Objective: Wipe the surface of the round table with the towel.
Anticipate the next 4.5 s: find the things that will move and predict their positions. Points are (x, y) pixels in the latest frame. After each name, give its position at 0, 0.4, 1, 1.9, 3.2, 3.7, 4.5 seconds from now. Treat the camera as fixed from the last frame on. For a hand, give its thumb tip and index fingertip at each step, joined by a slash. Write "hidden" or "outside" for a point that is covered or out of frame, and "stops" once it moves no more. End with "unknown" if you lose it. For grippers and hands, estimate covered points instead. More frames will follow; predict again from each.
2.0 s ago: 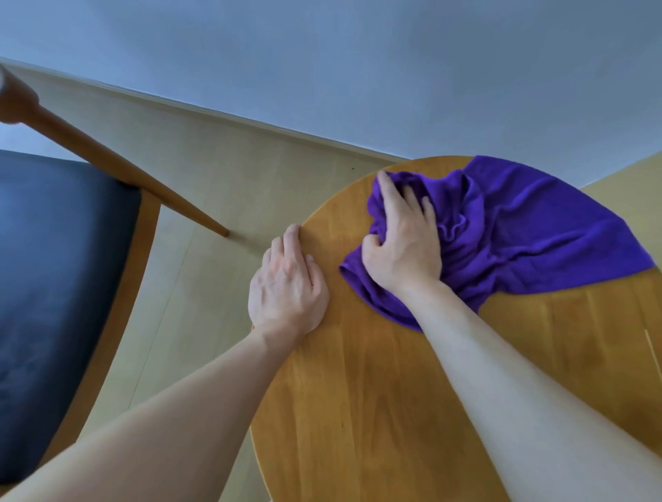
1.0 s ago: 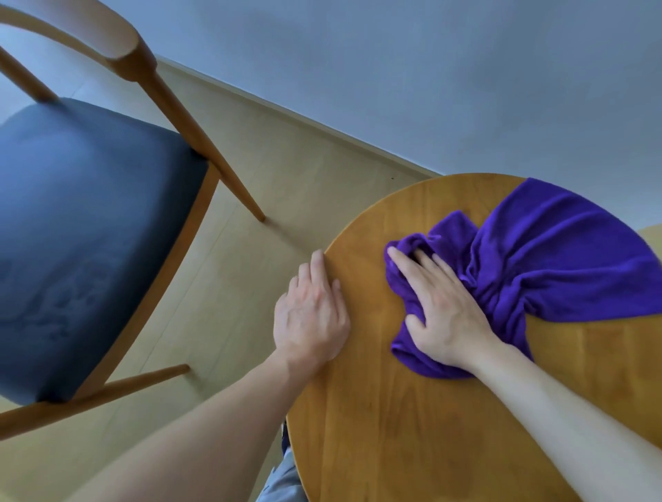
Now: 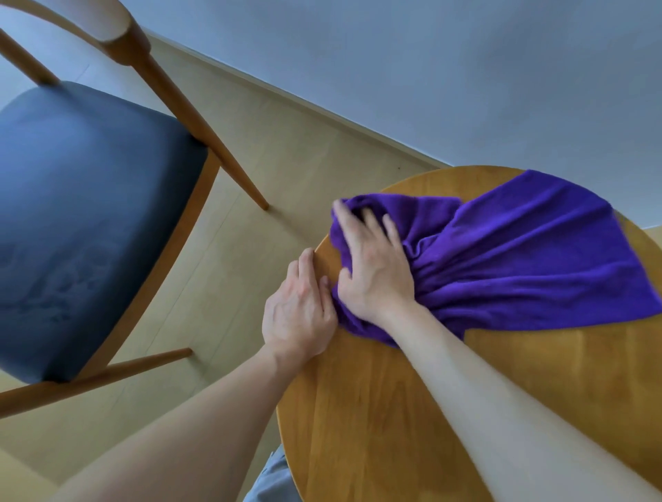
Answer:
purple towel: (491, 261) (505, 260) (502, 259) (490, 280) (445, 298) (459, 291) (434, 343)
left hand: (324, 274)/(310, 248) (326, 273)/(311, 249) (326, 273)/(312, 247) (316, 288)/(303, 270) (286, 359)/(286, 368) (286, 357)/(287, 365) (286, 366)/(287, 372)
right hand: (347, 270)/(343, 202) (395, 281)/(389, 212) (395, 270)/(396, 208) (352, 286)/(358, 223) (308, 325)/(299, 261) (339, 300)/(334, 238) (305, 374)/(286, 306)

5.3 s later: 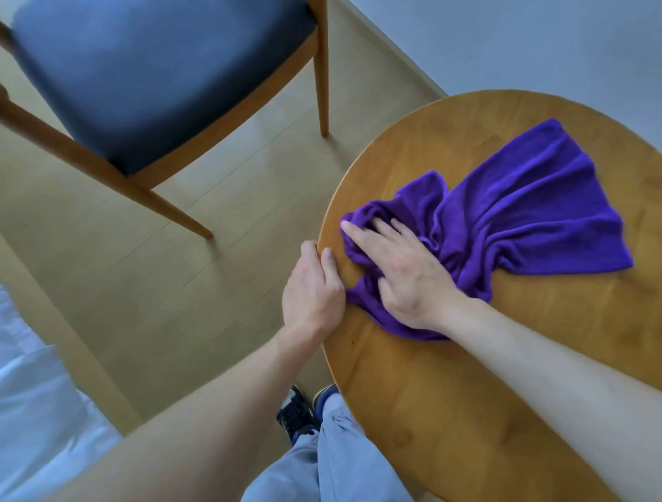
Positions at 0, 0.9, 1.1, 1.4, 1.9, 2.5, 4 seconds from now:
purple towel: (486, 230) (494, 215) (477, 230) (503, 242) (487, 250) (468, 254) (484, 282)
left hand: (326, 246)/(326, 258) (320, 260)/(322, 271) (318, 261)/(321, 272) (319, 258)/(322, 269) (320, 258)/(322, 275) (319, 326)/(333, 348) (323, 324)/(324, 334)
right hand: (386, 278)/(349, 226) (392, 212)/(403, 151) (352, 266)/(334, 204) (420, 293)/(387, 235) (391, 305)/(351, 253) (371, 334)/(320, 286) (392, 344)/(365, 277)

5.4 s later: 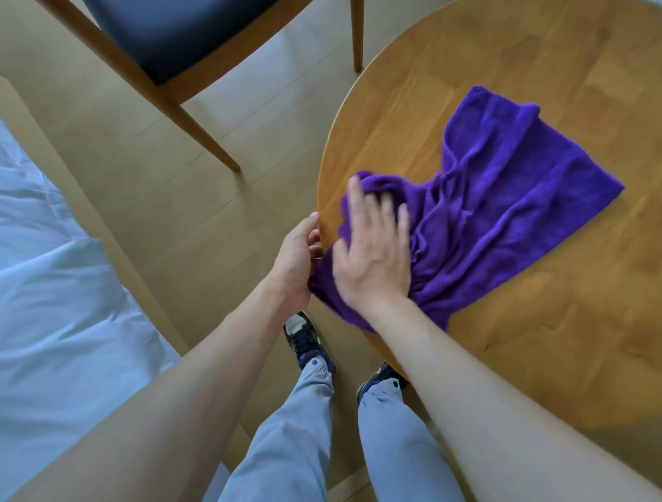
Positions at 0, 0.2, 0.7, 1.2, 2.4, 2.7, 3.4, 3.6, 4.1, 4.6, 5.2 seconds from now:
purple towel: (460, 212) (468, 227) (465, 236) (498, 256) (547, 309) (603, 323) (635, 374) (587, 405) (582, 385) (644, 378) (625, 371)
left hand: (322, 216)/(340, 234) (329, 224)/(339, 241) (334, 231)/(334, 272) (385, 245)/(395, 205) (388, 269)/(396, 214) (388, 268)/(395, 214) (475, 318)/(520, 276) (480, 323)/(517, 278) stops
right hand: (340, 241)/(360, 180) (361, 320)/(339, 262) (345, 302)/(343, 238) (392, 289)/(420, 235) (417, 317)/(459, 261) (512, 342)/(538, 280) (546, 363)/(601, 319) (512, 347)/(581, 322) (577, 354)/(660, 341) (614, 372)/outside (580, 369)/(612, 300)

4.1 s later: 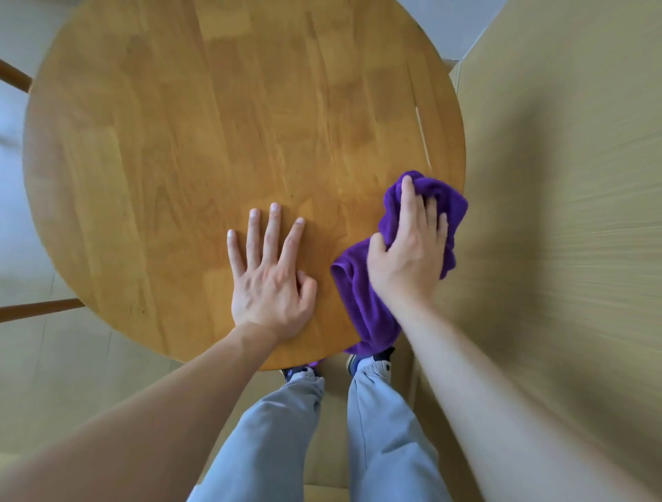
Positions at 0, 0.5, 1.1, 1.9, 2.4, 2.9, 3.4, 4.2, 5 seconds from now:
purple towel: (398, 254) (426, 213) (411, 220) (407, 187) (407, 173) (389, 198) (399, 240) (424, 155) (415, 122)
left hand: (297, 274)/(293, 217) (299, 273)/(294, 218) (300, 274)/(294, 219) (301, 276)/(294, 220) (302, 277)/(295, 221) (302, 277)/(297, 219) (346, 180)/(346, 122) (343, 180)/(332, 135) (344, 184)/(332, 132)
right hand: (380, 235)/(410, 181) (409, 225)/(400, 160) (389, 244)/(363, 179) (386, 137)/(410, 86) (379, 122)/(394, 67) (343, 184)/(322, 125) (389, 236)/(385, 166) (405, 112)/(402, 44) (351, 92)/(341, 29)

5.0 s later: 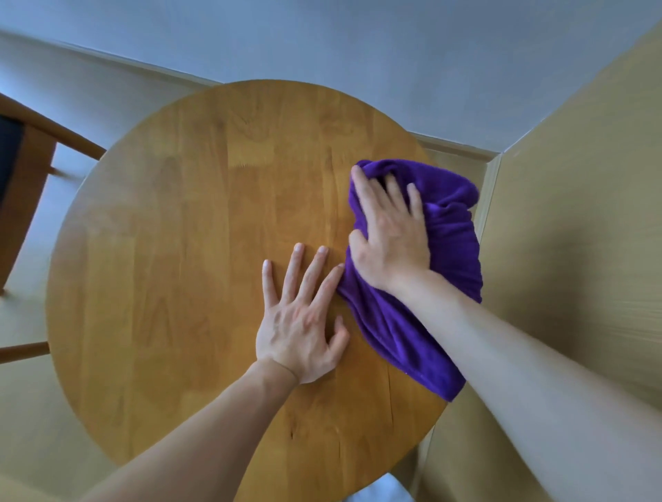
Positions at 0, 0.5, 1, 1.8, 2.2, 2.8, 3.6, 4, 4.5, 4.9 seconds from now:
purple towel: (422, 269) (419, 268) (404, 270) (376, 222) (360, 256) (341, 232) (323, 162) (307, 185) (291, 180) (311, 206)
left hand: (340, 318)/(336, 262) (326, 316)/(329, 262) (281, 280)/(242, 174) (251, 248)/(235, 194) (241, 241)/(228, 192) (233, 245)/(229, 194) (235, 249)/(229, 199) stops
right hand: (359, 232)/(358, 170) (387, 218)/(392, 152) (356, 235)/(367, 168) (318, 160)/(351, 114) (308, 222)/(289, 166) (286, 202)/(272, 147) (268, 111)/(299, 67) (269, 119)/(264, 73) (241, 134)/(231, 93) (275, 184)/(268, 132)

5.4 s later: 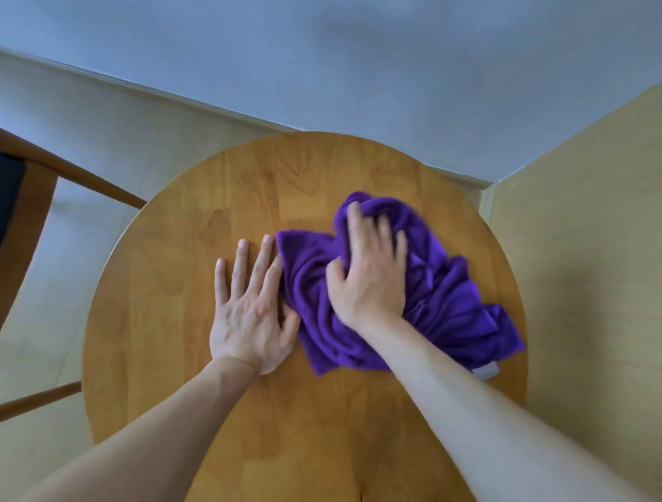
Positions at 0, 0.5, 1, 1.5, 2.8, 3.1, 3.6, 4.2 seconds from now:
purple towel: (395, 292) (431, 300) (452, 336) (459, 334) (364, 284) (381, 295) (337, 267) (262, 287)
left hand: (290, 302)/(280, 251) (287, 303)/(277, 253) (346, 322)/(349, 261) (375, 333)/(374, 279) (290, 349)/(239, 235) (290, 347)/(244, 236) (290, 344)/(237, 238) (207, 367)/(105, 310)
right hand: (339, 261)/(357, 207) (399, 269)/(420, 217) (429, 302)/(458, 255) (444, 273)/(479, 228) (286, 257)/(269, 198) (338, 220)/(311, 164) (261, 212)/(223, 169) (189, 293)/(136, 263)

